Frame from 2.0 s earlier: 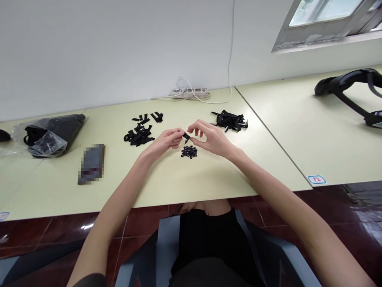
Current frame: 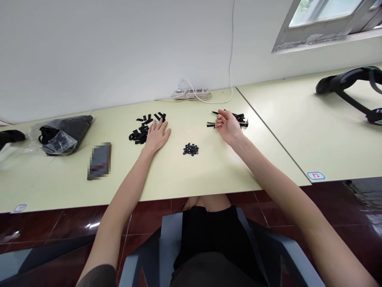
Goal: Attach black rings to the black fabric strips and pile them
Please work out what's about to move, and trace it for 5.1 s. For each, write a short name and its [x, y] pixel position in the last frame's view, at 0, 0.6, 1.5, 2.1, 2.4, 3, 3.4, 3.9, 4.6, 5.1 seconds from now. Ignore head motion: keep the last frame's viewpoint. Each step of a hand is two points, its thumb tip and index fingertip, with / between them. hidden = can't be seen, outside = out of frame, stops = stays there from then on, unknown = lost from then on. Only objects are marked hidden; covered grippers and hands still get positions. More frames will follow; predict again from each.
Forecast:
black fabric strip: [217, 113] [216, 113] [189, 126] [190, 128] [191, 130] [193, 130] [191, 131] [193, 136] [188, 128] [189, 134]
small black ring: hidden hidden hidden hidden hidden hidden hidden hidden [193, 143] [191, 135]
left hand: [170, 130]/[167, 123] [163, 126]/[161, 118] [186, 126]/[186, 125] [191, 129]/[190, 125] [191, 130]/[189, 131] [194, 132]/[191, 135] [193, 131]/[188, 137] [196, 136]/[192, 141] [189, 130]/[185, 134] [192, 133]/[187, 140]
right hand: [218, 108]/[222, 112] [218, 109]/[221, 112] [194, 128]/[195, 129] [191, 129]/[194, 132] [193, 130]/[193, 131] [196, 130]/[193, 131] [194, 132]/[196, 134] [195, 137]/[198, 141] [193, 140]/[201, 145] [193, 135]/[191, 136]

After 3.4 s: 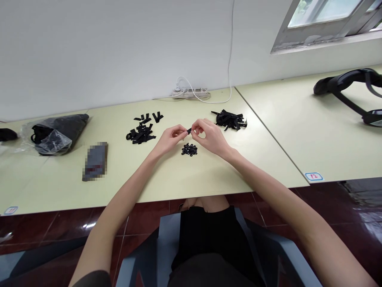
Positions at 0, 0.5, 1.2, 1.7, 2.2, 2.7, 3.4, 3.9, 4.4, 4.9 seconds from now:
black fabric strip: [189, 131] [191, 136] [187, 128] [187, 134] [186, 141] [188, 135] [192, 125] [233, 112] hidden hidden
small black ring: hidden hidden [191, 143] [189, 135] [188, 142] [188, 136] [196, 123] hidden hidden hidden
left hand: [192, 131]/[187, 137] [195, 137]/[190, 142] [188, 130]/[183, 134] [191, 133]/[185, 141] [188, 140]/[186, 146] [190, 132]/[187, 138] [188, 130]/[186, 133] [159, 119]/[158, 119] [151, 130]/[148, 130] [154, 112]/[153, 116]
right hand: [193, 132]/[195, 134] [193, 137]/[197, 141] [192, 140]/[200, 145] [192, 135]/[189, 137] [191, 143]/[189, 146] [189, 137]/[190, 138] [196, 124]/[199, 125] [233, 102]/[236, 109] [216, 108]/[220, 113] [207, 116]/[211, 117]

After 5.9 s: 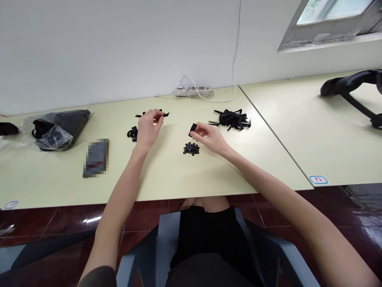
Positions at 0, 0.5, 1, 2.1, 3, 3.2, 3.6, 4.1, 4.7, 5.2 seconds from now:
black fabric strip: [164, 115] [155, 127] stops
left hand: [163, 118]/[164, 119] [154, 129]/[154, 122] [196, 133]/[191, 128] [195, 129]/[191, 128] [192, 131]/[190, 129] [195, 134]/[194, 131] [196, 135]/[193, 135] [190, 129]/[188, 129] [192, 128]/[192, 129] [192, 129]/[189, 133]
right hand: [190, 133]/[196, 138] [190, 133]/[191, 133] [191, 129]/[198, 133] [196, 120]/[198, 134] [197, 118]/[203, 132] [200, 117]/[204, 130] [200, 116]/[200, 131] [193, 130]/[196, 133] [192, 128]/[195, 130] [197, 128]/[198, 131]

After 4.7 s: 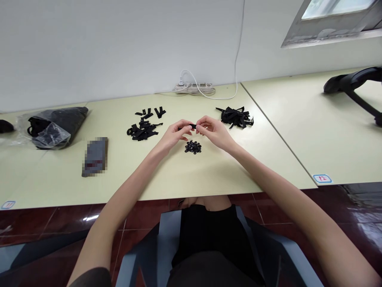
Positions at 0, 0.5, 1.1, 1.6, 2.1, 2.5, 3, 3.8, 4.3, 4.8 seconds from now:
black fabric strip: [190, 126] [191, 126] [192, 129] [194, 134] [196, 135] [196, 132] [190, 125] [189, 136] [191, 135] [193, 128]
small black ring: hidden hidden hidden hidden hidden hidden [193, 141] [191, 138] [193, 136] [196, 129]
left hand: [194, 126]/[193, 127] [194, 127]/[191, 131] [198, 129]/[196, 133] [198, 133]/[196, 137] [199, 135]/[195, 140] [200, 131]/[195, 136] [191, 127]/[188, 131] [192, 137]/[188, 142] [194, 136]/[191, 141] [191, 127]/[190, 136]
right hand: [195, 126]/[197, 128] [199, 126]/[200, 128] [195, 131]/[199, 132] [197, 133]/[198, 136] [201, 136]/[201, 138] [200, 131]/[201, 136] [192, 138]/[195, 143] [197, 138]/[194, 142] [195, 138]/[193, 138] [195, 130]/[201, 132]

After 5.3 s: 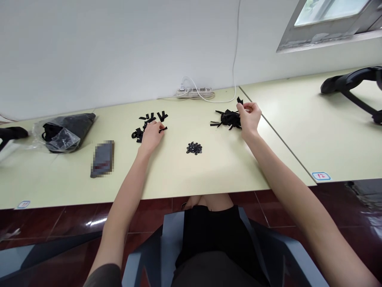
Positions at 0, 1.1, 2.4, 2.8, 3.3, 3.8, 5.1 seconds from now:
black fabric strip: [162, 129] [190, 129] [194, 132] [195, 133] [197, 134] [191, 127] [189, 138]
left hand: [161, 132]/[165, 130] [192, 126]/[185, 127] [198, 132]/[193, 137] [201, 133]/[195, 139] [203, 134]/[197, 140] [195, 127]/[190, 132] [194, 138]/[189, 142]
right hand: [237, 100]/[241, 107] [193, 138]/[195, 140] [195, 135]/[199, 135] [199, 135]/[200, 138] [200, 136]/[203, 140] [199, 140]/[202, 144] [196, 140]/[195, 143]

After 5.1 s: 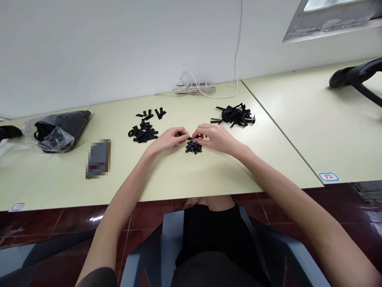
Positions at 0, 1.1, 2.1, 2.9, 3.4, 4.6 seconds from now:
black fabric strip: [188, 137] [190, 134] [194, 122] [235, 114] hidden hidden
black fabric strip: hidden hidden hidden hidden [151, 125] [190, 129]
small black ring: [191, 138] [193, 134] [199, 125] hidden hidden hidden
left hand: [193, 137]/[188, 141] [194, 127]/[194, 132] [187, 122]/[186, 125] [154, 127]/[155, 122] [154, 126]/[156, 124] [192, 126]/[188, 123]
right hand: [196, 139]/[194, 142] [194, 135]/[197, 137] [198, 126]/[201, 129] [234, 108]/[236, 113] [225, 113]/[226, 117] [193, 131]/[194, 134]

